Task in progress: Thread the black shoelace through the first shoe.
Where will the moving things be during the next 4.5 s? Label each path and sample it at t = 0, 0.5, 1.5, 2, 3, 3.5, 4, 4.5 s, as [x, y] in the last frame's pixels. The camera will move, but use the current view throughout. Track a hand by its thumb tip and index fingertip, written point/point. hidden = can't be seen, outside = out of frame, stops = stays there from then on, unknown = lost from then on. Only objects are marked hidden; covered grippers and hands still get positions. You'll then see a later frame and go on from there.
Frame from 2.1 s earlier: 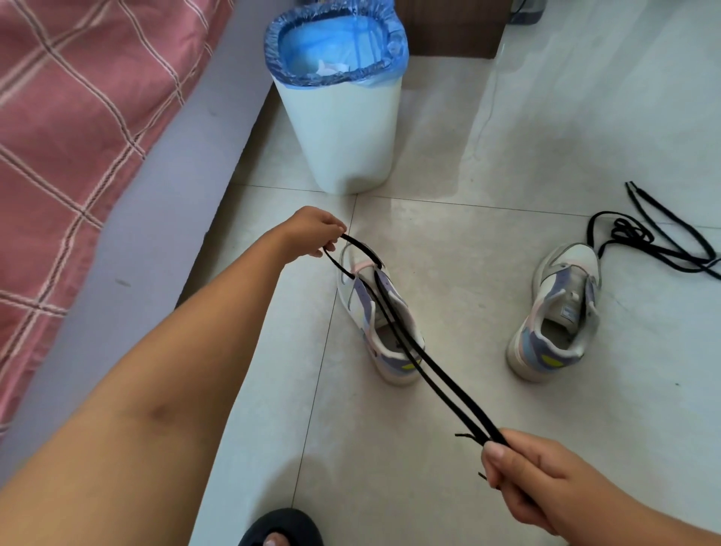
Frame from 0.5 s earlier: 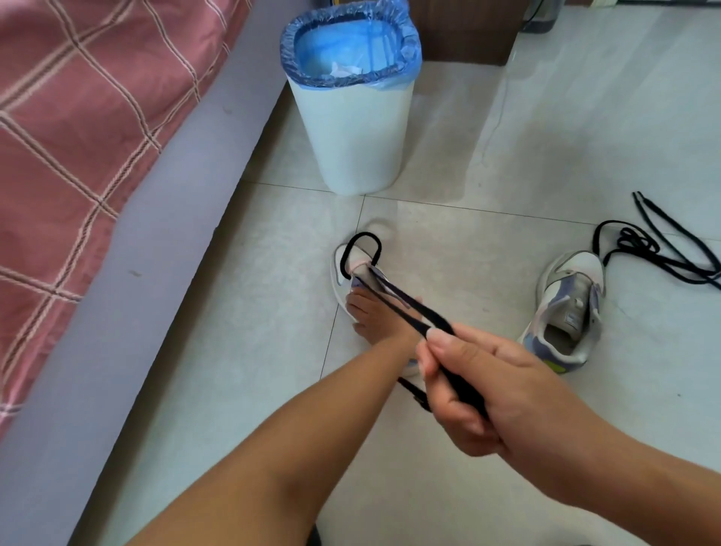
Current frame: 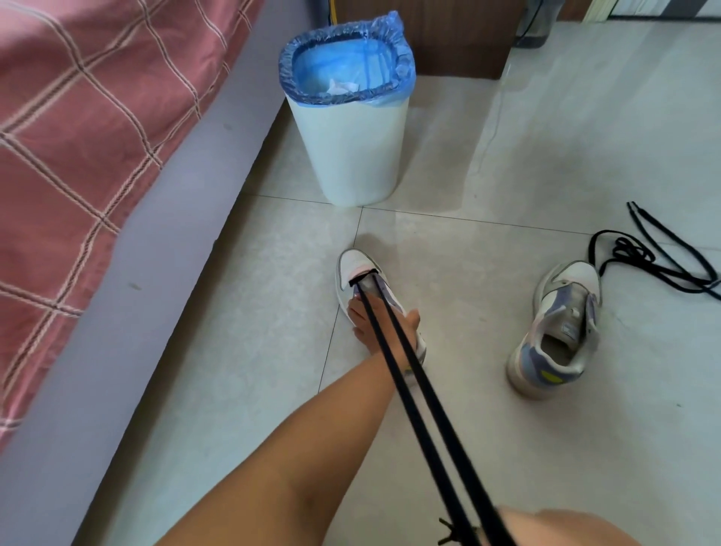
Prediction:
white and purple sneaker: [374, 306] [380, 306] [394, 338] [400, 343] [403, 342] [399, 340] [403, 338] [411, 340]
black shoelace: hidden hidden [436, 394] [442, 406] [443, 409] [435, 412] [437, 410] [454, 410]

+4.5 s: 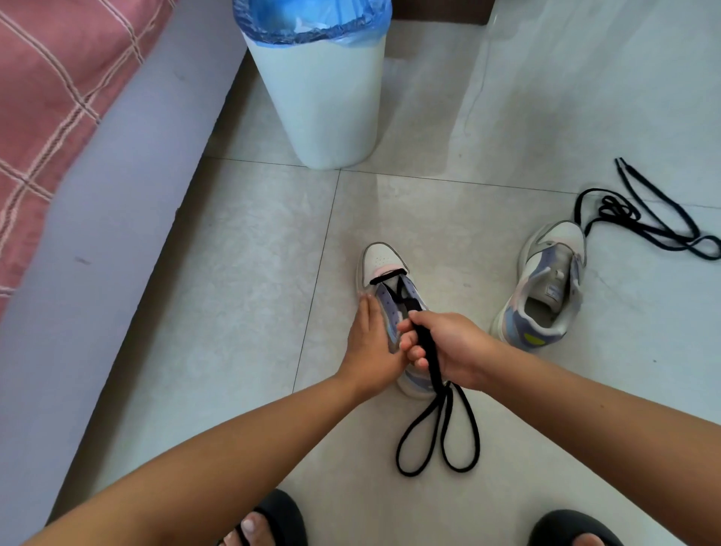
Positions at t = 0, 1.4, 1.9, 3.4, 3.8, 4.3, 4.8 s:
white and purple sneaker: [394, 308] [381, 323] [385, 305] [392, 308] [404, 303] [405, 323] [400, 326]
black shoelace: [436, 377] [435, 393] [413, 366] [414, 353] [431, 355] [416, 369] [419, 375]
left hand: [412, 338]/[371, 291] [362, 316]/[359, 304] [359, 287]/[362, 277] [374, 258]/[357, 272] [348, 314]/[353, 290] [345, 332]/[353, 303] [344, 354]/[355, 315]
right hand: [408, 315]/[398, 331] [411, 362]/[403, 385] [394, 266]/[391, 263] [430, 207]/[428, 205] [450, 207]/[437, 203] [416, 231]/[422, 234] [441, 229]/[438, 234]

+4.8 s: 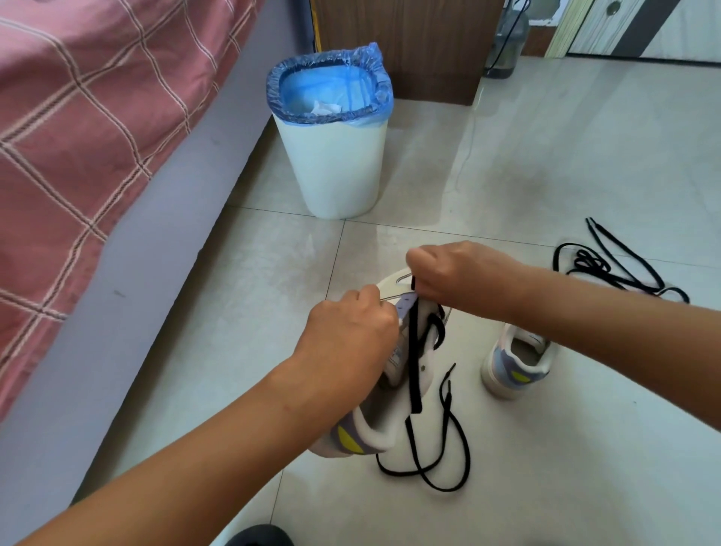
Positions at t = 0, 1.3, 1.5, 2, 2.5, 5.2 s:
white and purple sneaker: [398, 360] [358, 285] [351, 293] [371, 319] [362, 328] [381, 295]
black shoelace: [416, 400] [418, 348] [377, 334] [361, 406] [415, 356] [387, 400]
left hand: [349, 381]/[361, 345] [338, 269]/[330, 254] [325, 286]/[324, 269] [338, 317]/[336, 310] [397, 354]/[355, 307] [377, 309]/[361, 291]
right hand: [434, 274]/[431, 278] [399, 297]/[401, 326] [377, 336]/[374, 356] [349, 427]/[341, 458] [386, 312]/[373, 330] [395, 426]/[392, 411]

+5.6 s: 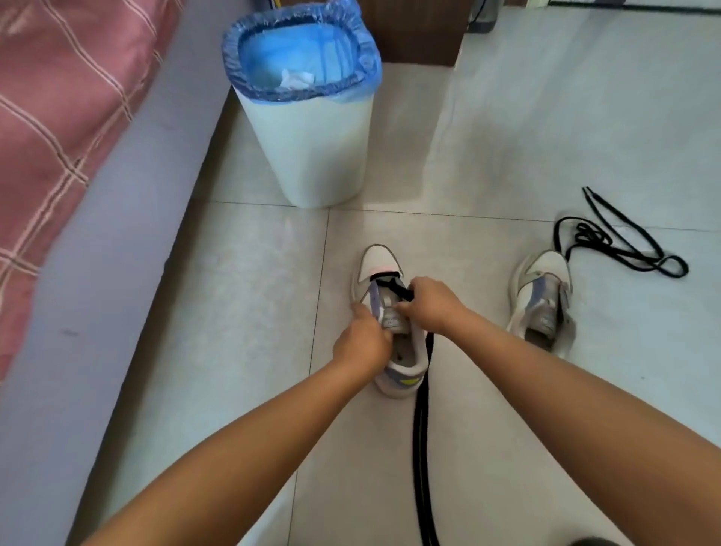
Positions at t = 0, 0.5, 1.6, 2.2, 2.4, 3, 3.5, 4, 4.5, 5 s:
white and purple sneaker: [392, 319] [394, 338] [404, 361] [394, 381] [400, 365] [400, 365] [412, 355] [407, 360] [411, 392] [413, 391]
black shoelace: [422, 405] [434, 421] [456, 420] [408, 382] [413, 382] [370, 319] [400, 355] [423, 383] [395, 335] [393, 334]
left hand: [383, 329]/[356, 305] [382, 334]/[356, 308] [346, 323]/[360, 342] [338, 339]/[344, 364] [310, 361]/[314, 387] [179, 475]/[178, 501] [217, 450]/[224, 463] [363, 322]/[360, 323] [375, 353]/[371, 349] [380, 344]/[377, 346]
right hand: [393, 303]/[406, 298] [441, 388]/[431, 380] [396, 326]/[401, 320] [354, 328]/[357, 329] [396, 274]/[382, 282] [439, 270]/[433, 268] [397, 264]/[394, 264] [426, 336]/[416, 318] [405, 345]/[406, 344] [402, 347]/[396, 345]

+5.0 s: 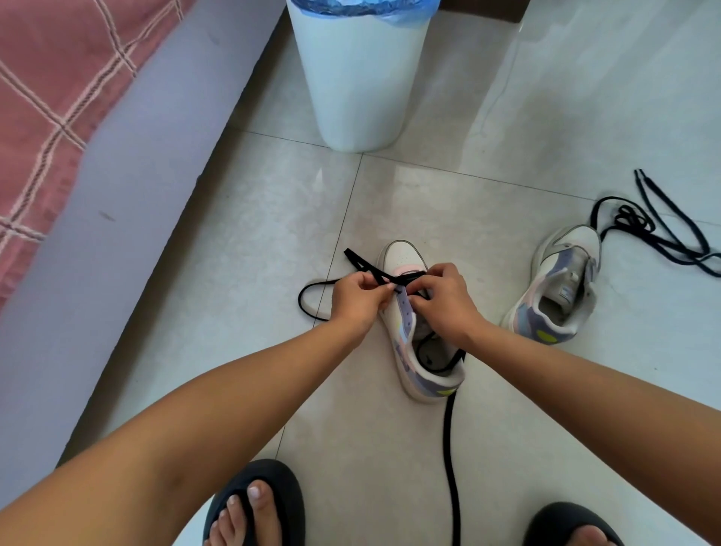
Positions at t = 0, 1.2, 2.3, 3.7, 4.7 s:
white and purple sneaker: [417, 322] [417, 324] [393, 315] stops
black shoelace: [406, 280] [409, 281] [429, 353] [431, 367] [437, 375]
left hand: [392, 287]/[388, 288] [394, 287]/[391, 291] [378, 315]/[359, 299] [387, 319]/[359, 315] [357, 259]/[357, 264]
right hand: [412, 294]/[407, 291] [410, 291]/[404, 290] [575, 491]/[563, 479] [531, 497]/[522, 453] [397, 303]/[403, 295]

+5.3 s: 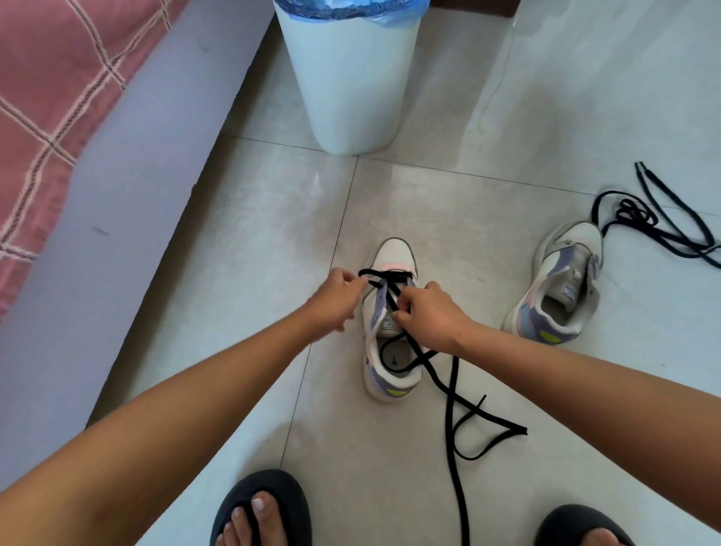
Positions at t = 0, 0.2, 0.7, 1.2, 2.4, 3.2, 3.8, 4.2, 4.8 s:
white and purple sneaker: [390, 320] [391, 320] [398, 317] [396, 318] [360, 309] stops
black shoelace: [437, 377] [438, 381] [411, 363] [428, 400] [454, 269] [459, 203] [430, 192] [420, 251] [407, 303]
left hand: [368, 275]/[357, 279] [385, 336]/[370, 320] [380, 321]/[365, 315] [387, 336]/[382, 328] [427, 255]/[428, 251] [364, 205]/[356, 228] [366, 187]/[371, 203] [467, 212]/[449, 225] [369, 276]/[376, 280]
right hand: [398, 310]/[399, 313] [399, 310]/[402, 309] [408, 368]/[420, 375] [410, 297]/[408, 299] [455, 268]/[442, 256] [632, 199]/[606, 193] [666, 197]/[647, 212] [465, 278]/[466, 281] [397, 280]/[409, 268]

